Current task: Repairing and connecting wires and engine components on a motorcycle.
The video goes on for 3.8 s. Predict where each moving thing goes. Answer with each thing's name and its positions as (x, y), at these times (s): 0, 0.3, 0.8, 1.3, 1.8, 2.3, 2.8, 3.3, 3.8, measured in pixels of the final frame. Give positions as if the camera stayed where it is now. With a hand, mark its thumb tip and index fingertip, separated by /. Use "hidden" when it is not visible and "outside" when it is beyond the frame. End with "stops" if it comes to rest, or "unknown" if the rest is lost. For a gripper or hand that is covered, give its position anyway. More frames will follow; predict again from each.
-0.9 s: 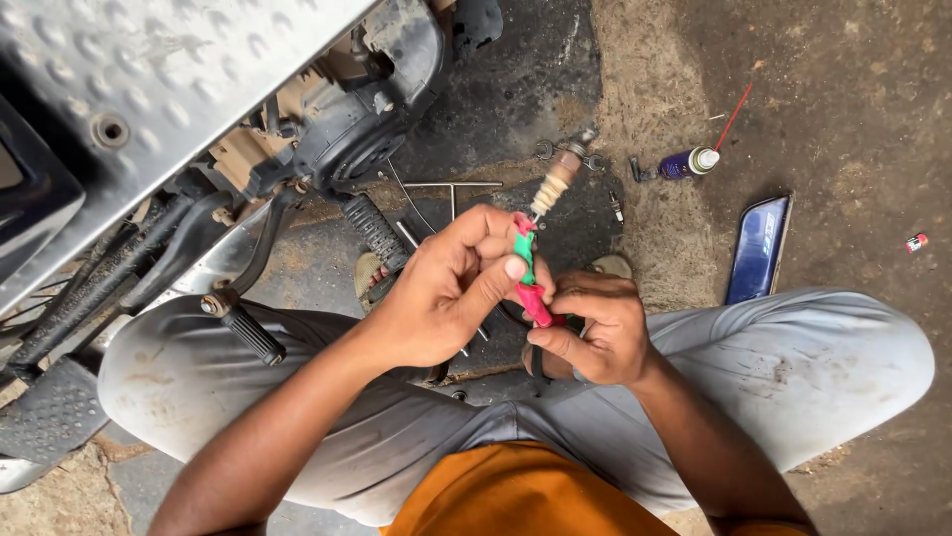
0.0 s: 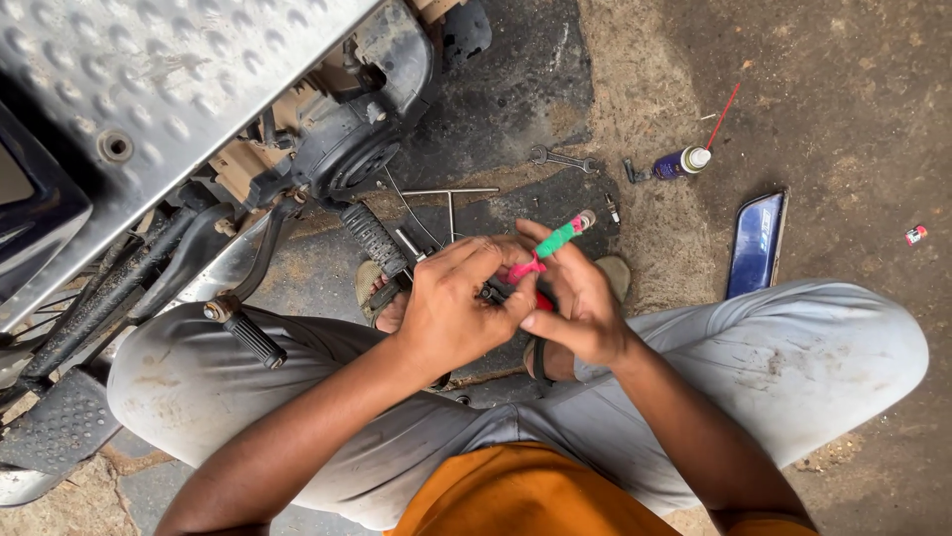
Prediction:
spark plug lead wrapped in green and pink tape: (553, 243) (561, 251) (567, 252) (572, 244) (588, 262) (576, 267) (586, 266) (577, 270) (590, 273)
left hand: (529, 277)/(520, 260) (530, 273)/(523, 260) (547, 269)/(536, 256) (523, 273)/(512, 277) (530, 301)/(533, 279) (529, 295)/(516, 289) (528, 301)/(516, 302) (531, 311)/(514, 311) (531, 319)/(518, 317)
right hand: (521, 314)/(524, 226) (565, 260)/(544, 244) (565, 260)/(565, 242) (587, 240)/(570, 233) (608, 264)/(586, 259) (591, 273)/(587, 257) (612, 258)/(590, 260) (606, 265)/(579, 262) (613, 278)/(602, 261)

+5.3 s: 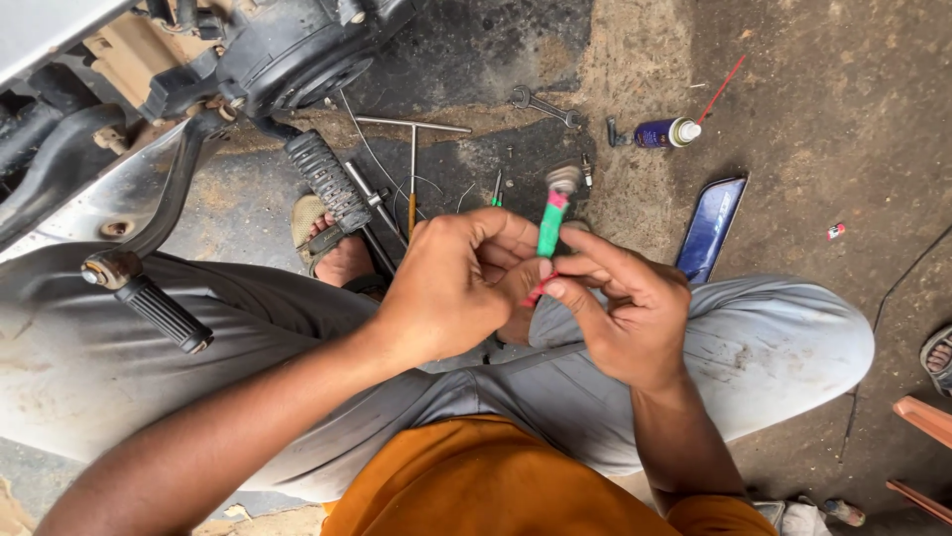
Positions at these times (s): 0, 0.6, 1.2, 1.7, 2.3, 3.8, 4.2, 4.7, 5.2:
spark plug lead wrapped in green and pink tape: (549, 232) (557, 246) (570, 265) (571, 262) (574, 274) (582, 285) (600, 255) (542, 177) (543, 193)
left hand: (544, 274)/(541, 258) (544, 278)/(552, 265) (555, 303)/(567, 292) (560, 301)/(571, 279) (564, 312)/(577, 290) (558, 317)/(581, 281) (560, 282)/(569, 269) (543, 225)/(549, 222) (541, 219)/(539, 222)
right hand: (551, 284)/(570, 230) (574, 287)/(608, 276) (567, 317)/(580, 315) (566, 297)/(598, 289) (593, 300)/(617, 306) (630, 257)/(617, 237) (673, 217)/(659, 196) (558, 228)/(548, 206) (594, 215)/(571, 250)

